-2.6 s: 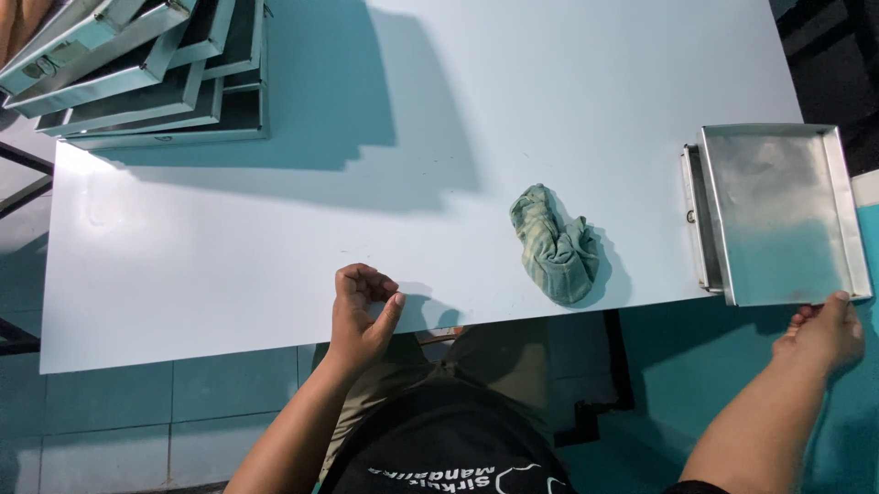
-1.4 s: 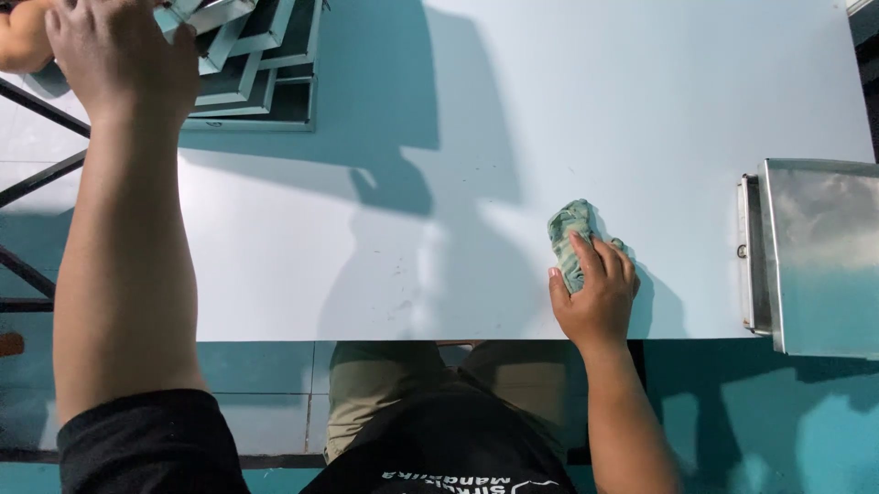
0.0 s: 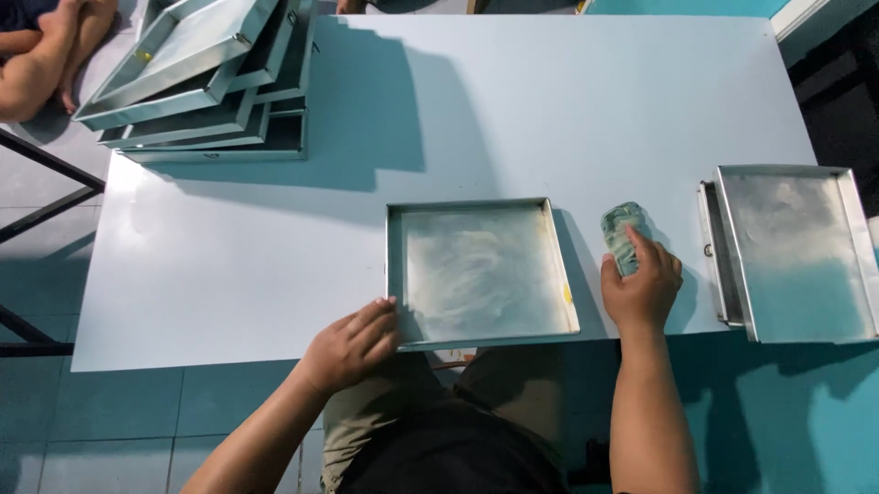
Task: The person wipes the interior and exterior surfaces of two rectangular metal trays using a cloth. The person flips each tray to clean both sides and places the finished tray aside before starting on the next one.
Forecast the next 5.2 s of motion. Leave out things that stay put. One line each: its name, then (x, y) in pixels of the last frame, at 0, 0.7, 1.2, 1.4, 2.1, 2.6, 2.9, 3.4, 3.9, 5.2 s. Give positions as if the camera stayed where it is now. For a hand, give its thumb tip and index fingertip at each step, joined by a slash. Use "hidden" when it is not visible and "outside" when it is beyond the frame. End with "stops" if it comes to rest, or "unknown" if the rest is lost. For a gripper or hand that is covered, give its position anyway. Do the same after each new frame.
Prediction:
green cloth: (628, 236) (593, 265) (565, 275) (564, 231) (567, 216) (573, 277) (553, 207) (564, 263) (549, 205) (539, 279)
rectangular metal tray with greasy smears: (479, 273) (461, 264) (459, 260) (461, 262) (467, 260) stops
left hand: (403, 348)/(401, 337) (458, 341)/(458, 330) (460, 342)/(460, 334) (459, 343)/(458, 335) (457, 340)/(465, 334) (461, 338)/(464, 333) stops
right hand: (610, 260)/(628, 230) (596, 297)/(600, 258) (549, 301)/(549, 308) (534, 241)/(540, 248) (531, 233)/(542, 243) (544, 299)/(542, 308) (532, 222)/(534, 237) (522, 283)/(532, 293) (529, 210)/(520, 212) (532, 295)/(534, 299)

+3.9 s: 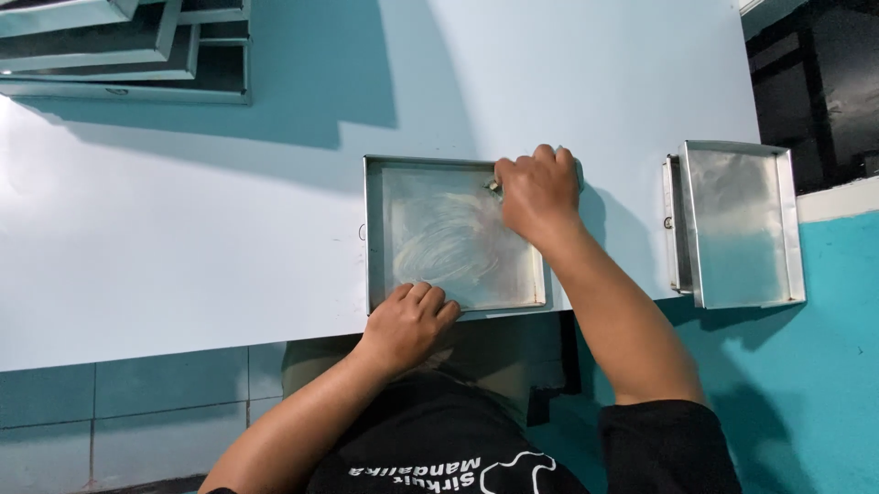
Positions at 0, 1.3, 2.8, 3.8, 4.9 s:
green cloth: (541, 180) (531, 258) (545, 226) (553, 270) (560, 202)
right hand: (516, 183)/(506, 184) (519, 273)/(520, 277) (516, 233)/(516, 236) (515, 278)/(518, 282) (521, 202)/(528, 203)

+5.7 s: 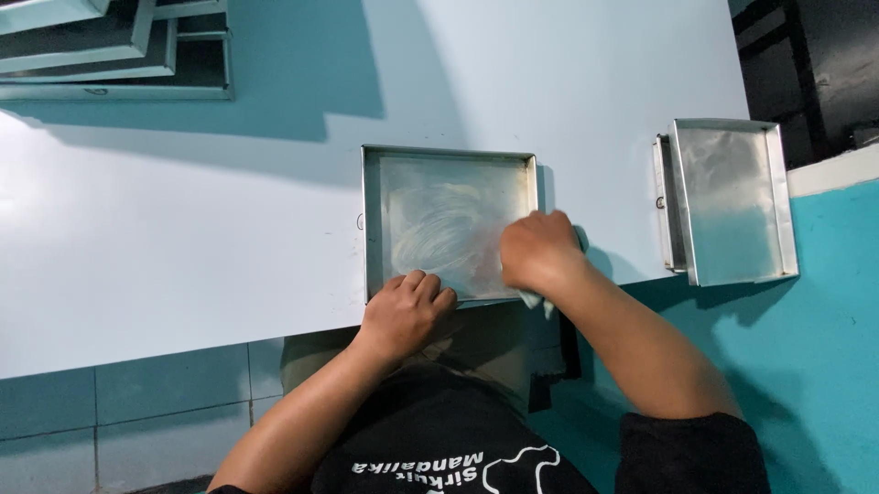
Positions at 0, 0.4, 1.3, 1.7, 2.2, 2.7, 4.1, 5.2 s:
green cloth: (549, 257) (522, 153) (558, 249) (532, 183) (539, 216) (502, 230) (487, 189) (472, 253)
right hand: (515, 253)/(523, 261) (492, 167)/(492, 175) (515, 253)/(523, 263) (511, 178)/(515, 187) (512, 225)/(513, 226) (482, 241)/(499, 238) (485, 170)/(484, 174) (479, 266)/(469, 267)

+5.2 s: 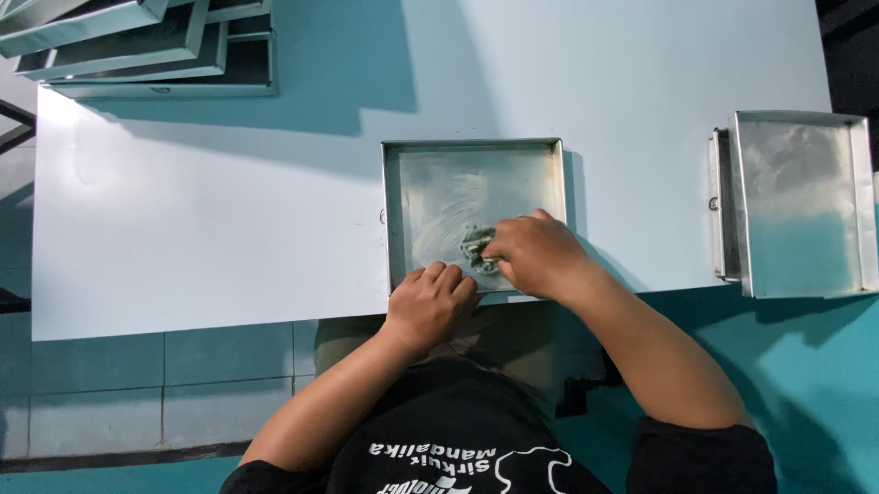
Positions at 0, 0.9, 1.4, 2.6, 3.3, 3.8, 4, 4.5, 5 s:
green cloth: (494, 247) (515, 181) (469, 211) (443, 178) (492, 164) (514, 174) (529, 169) (472, 153) (496, 155)
right hand: (501, 260)/(490, 261) (520, 159)/(514, 154) (481, 219)/(464, 212) (418, 202)/(410, 207) (464, 188)/(466, 200) (506, 191)/(497, 201) (522, 188)/(507, 192) (440, 170)/(440, 175) (459, 172)/(463, 179)

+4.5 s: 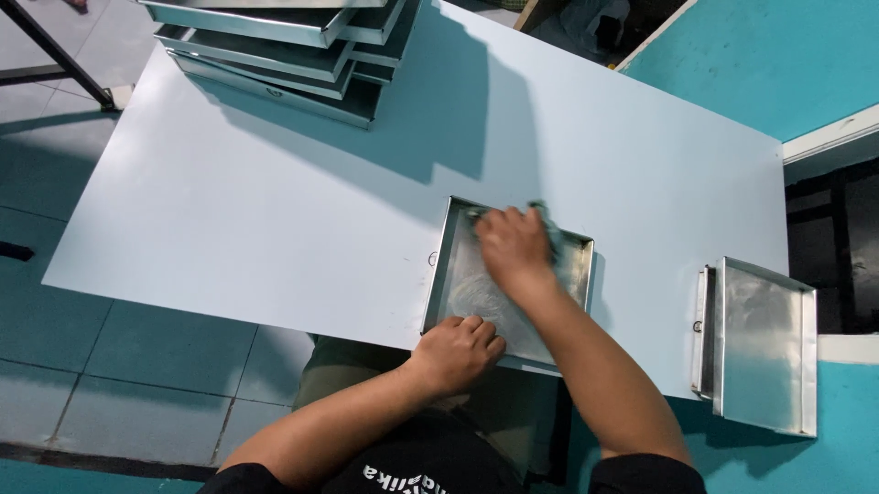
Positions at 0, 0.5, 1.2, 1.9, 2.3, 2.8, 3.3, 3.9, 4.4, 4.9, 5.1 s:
green cloth: (522, 228) (542, 235) (565, 247) (577, 270) (495, 239) (501, 239) (609, 264) (486, 264) (506, 259) (527, 279) (540, 280)
right hand: (489, 234)/(487, 238) (505, 240)/(506, 247) (557, 261)/(539, 253) (569, 279)/(557, 288) (459, 252)/(456, 256) (461, 244)/(459, 243) (571, 257)/(572, 268) (490, 285)/(471, 264) (503, 288)/(482, 265) (531, 298)/(510, 297) (546, 298)/(527, 296)

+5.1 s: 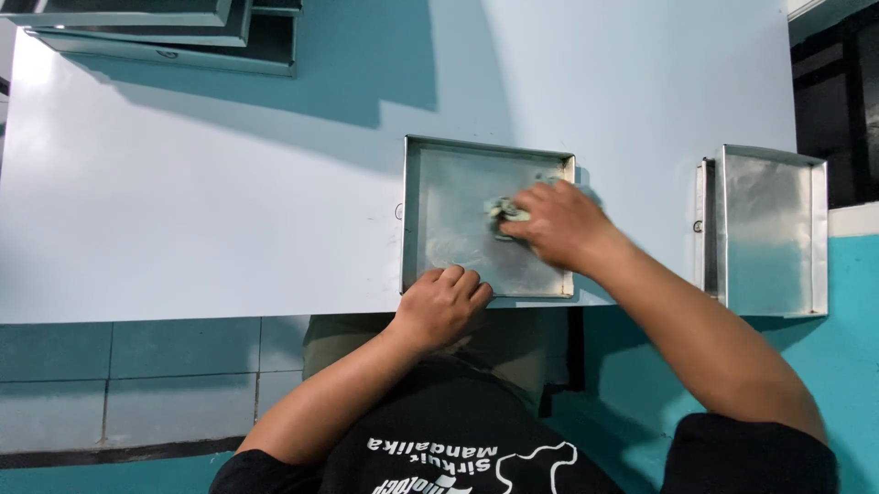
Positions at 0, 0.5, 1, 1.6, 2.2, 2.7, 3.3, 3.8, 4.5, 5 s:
green cloth: (522, 213) (473, 214) (449, 199) (508, 181) (502, 184) (497, 186) (494, 186) (446, 206) (450, 233) (513, 257)
left hand: (471, 317)/(479, 292) (474, 310)/(476, 291) (470, 315)/(479, 290) (471, 308)/(473, 289) (474, 307)/(474, 291) (370, 224)/(377, 209) (397, 204)/(391, 209) (406, 200)/(394, 214) (403, 201)/(393, 214) (399, 204)/(390, 216)
right hand: (530, 232)/(510, 233) (464, 230)/(460, 237) (458, 229)/(438, 219) (518, 203)/(498, 196) (516, 212)/(495, 169) (482, 211)/(478, 195) (480, 211)/(479, 197) (430, 252)/(423, 239) (459, 268)/(447, 266) (532, 282)/(517, 286)

